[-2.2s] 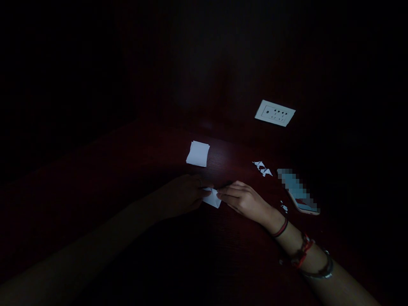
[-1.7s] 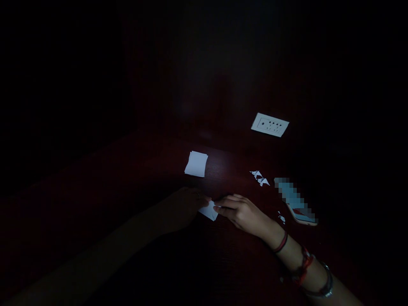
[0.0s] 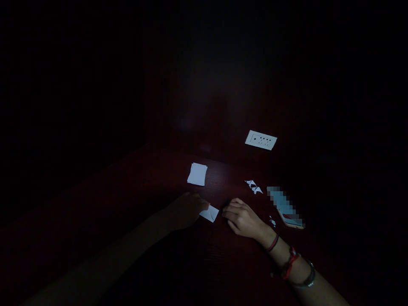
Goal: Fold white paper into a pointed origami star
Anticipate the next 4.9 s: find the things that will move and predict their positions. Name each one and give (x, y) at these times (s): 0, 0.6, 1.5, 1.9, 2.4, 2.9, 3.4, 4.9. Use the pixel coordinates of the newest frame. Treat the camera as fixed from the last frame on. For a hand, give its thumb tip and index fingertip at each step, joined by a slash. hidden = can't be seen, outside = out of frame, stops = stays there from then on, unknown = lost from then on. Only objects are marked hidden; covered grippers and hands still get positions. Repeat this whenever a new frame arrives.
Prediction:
folded white paper: (210, 213) (210, 213) (212, 215) (200, 211) (214, 217) (214, 216) (215, 218) (215, 221)
left hand: (198, 211)/(210, 208) (206, 212)/(211, 208) (208, 223)/(210, 208) (197, 217)/(197, 195) (209, 218)/(214, 213) (207, 226)/(213, 214) (204, 230)/(212, 220) (203, 224)/(213, 220)
right hand: (228, 220)/(221, 218) (225, 219)/(215, 216) (225, 210)/(218, 205) (229, 228)/(228, 237) (219, 216)/(219, 200) (219, 213)/(217, 196) (222, 209)/(216, 209) (218, 218)/(210, 218)

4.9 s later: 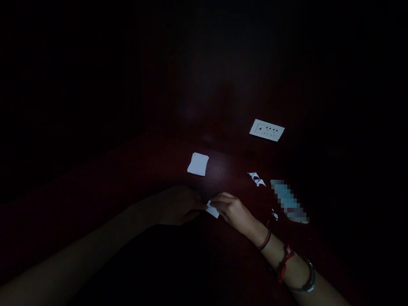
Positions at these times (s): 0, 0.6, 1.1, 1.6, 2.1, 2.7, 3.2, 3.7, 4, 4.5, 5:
left hand: (199, 212)/(211, 209) (202, 211)/(208, 211) (200, 210)/(209, 210) (200, 210)/(206, 211) (202, 207)/(212, 201) (203, 206)/(213, 201) (204, 203)/(211, 204) (205, 203)/(214, 200) (199, 203)/(215, 199) (201, 202)/(215, 197) (207, 203)/(214, 196)
right hand: (216, 207)/(208, 206) (215, 209)/(207, 208) (225, 207)/(215, 204) (223, 209)/(215, 209) (222, 207)/(215, 207) (222, 208)/(215, 207) (225, 210)/(217, 209) (228, 211)/(221, 212) stops

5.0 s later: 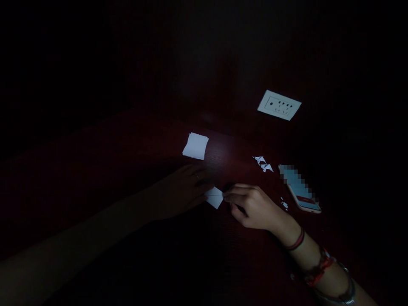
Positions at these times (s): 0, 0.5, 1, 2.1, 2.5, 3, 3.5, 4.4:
left hand: (207, 196)/(216, 187) (206, 204)/(217, 195) (206, 203)/(215, 197) (209, 201)/(215, 198) (206, 210)/(218, 214) (196, 219)/(215, 214) (188, 218)/(215, 216) (188, 219)/(218, 219)
right hand: (233, 206)/(225, 206) (230, 204)/(221, 201) (224, 204)/(215, 192) (230, 205)/(222, 200) (224, 210)/(224, 206) (224, 206)/(225, 206) (223, 210)/(225, 203) (233, 218)/(226, 204)

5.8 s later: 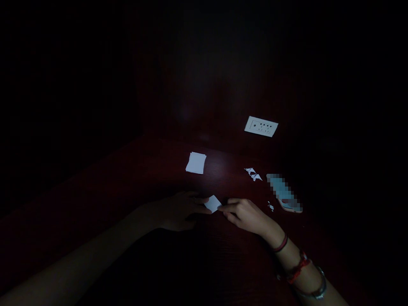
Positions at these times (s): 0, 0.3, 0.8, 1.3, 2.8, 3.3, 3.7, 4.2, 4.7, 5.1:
left hand: (192, 223)/(211, 213) (191, 217)/(210, 214) (193, 211)/(211, 212) (194, 207)/(210, 207) (195, 207)/(208, 206) (197, 208)/(208, 208) (198, 210)/(210, 209) (207, 207)/(214, 202) (211, 208)/(216, 200) (213, 203)/(217, 200)
right hand: (228, 214)/(217, 211) (225, 217)/(217, 211) (226, 218)/(214, 213) (225, 219)/(214, 216) (225, 216)/(217, 212) (226, 215)/(216, 212) (225, 214)/(217, 210) (219, 217)/(216, 204) (225, 207)/(216, 205) (227, 205)/(219, 204)

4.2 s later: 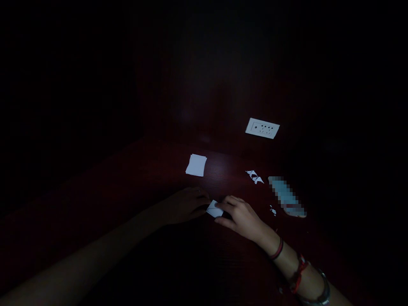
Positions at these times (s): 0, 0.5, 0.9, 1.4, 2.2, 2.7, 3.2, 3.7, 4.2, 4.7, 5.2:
folded white paper: (214, 209) (216, 208) (217, 207) (219, 206) (221, 210) (219, 210) (218, 208) (218, 206) (219, 200) (220, 207) (227, 210)
left hand: (207, 211)/(214, 205) (210, 212)/(216, 204) (213, 206)/(217, 203) (212, 203)/(214, 205) (216, 206)/(222, 208) (214, 205)/(219, 207) (213, 200)/(217, 202) (214, 201)/(218, 202) (210, 195)/(212, 197) (214, 203)/(217, 204) (212, 206)/(218, 202)
right hand: (219, 222)/(216, 207) (225, 211)/(215, 209) (227, 209)/(219, 208) (228, 204)/(222, 202) (225, 208)/(223, 210) (229, 209)/(226, 211) (227, 206)/(223, 202) (227, 205)/(223, 206) (231, 200)/(229, 204) (227, 204)/(223, 204) (230, 205)/(229, 196)

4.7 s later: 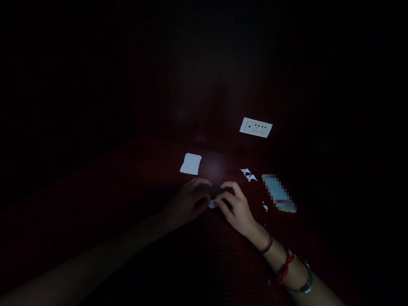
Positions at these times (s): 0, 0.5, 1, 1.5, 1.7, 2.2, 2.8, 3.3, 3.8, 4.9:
folded white paper: (213, 204) (220, 207) (216, 207) (216, 203) (215, 206) (212, 202) (213, 199) (215, 209) stops
left hand: (207, 201)/(211, 202) (206, 203)/(212, 200) (206, 209)/(212, 204) (208, 208)/(214, 201) (208, 205)/(211, 203) (200, 198)/(203, 198) (206, 198)/(212, 193) (207, 208)/(212, 208) (207, 210)/(206, 203) (208, 198)/(211, 200)
right hand: (220, 201)/(216, 201) (223, 202)/(222, 194) (216, 211)/(216, 208) (223, 197)/(216, 201) (221, 202)/(216, 202) (223, 202)/(222, 203) (223, 204)/(216, 201) (220, 209)/(220, 192) (216, 214)/(212, 199) (214, 203)/(212, 203)

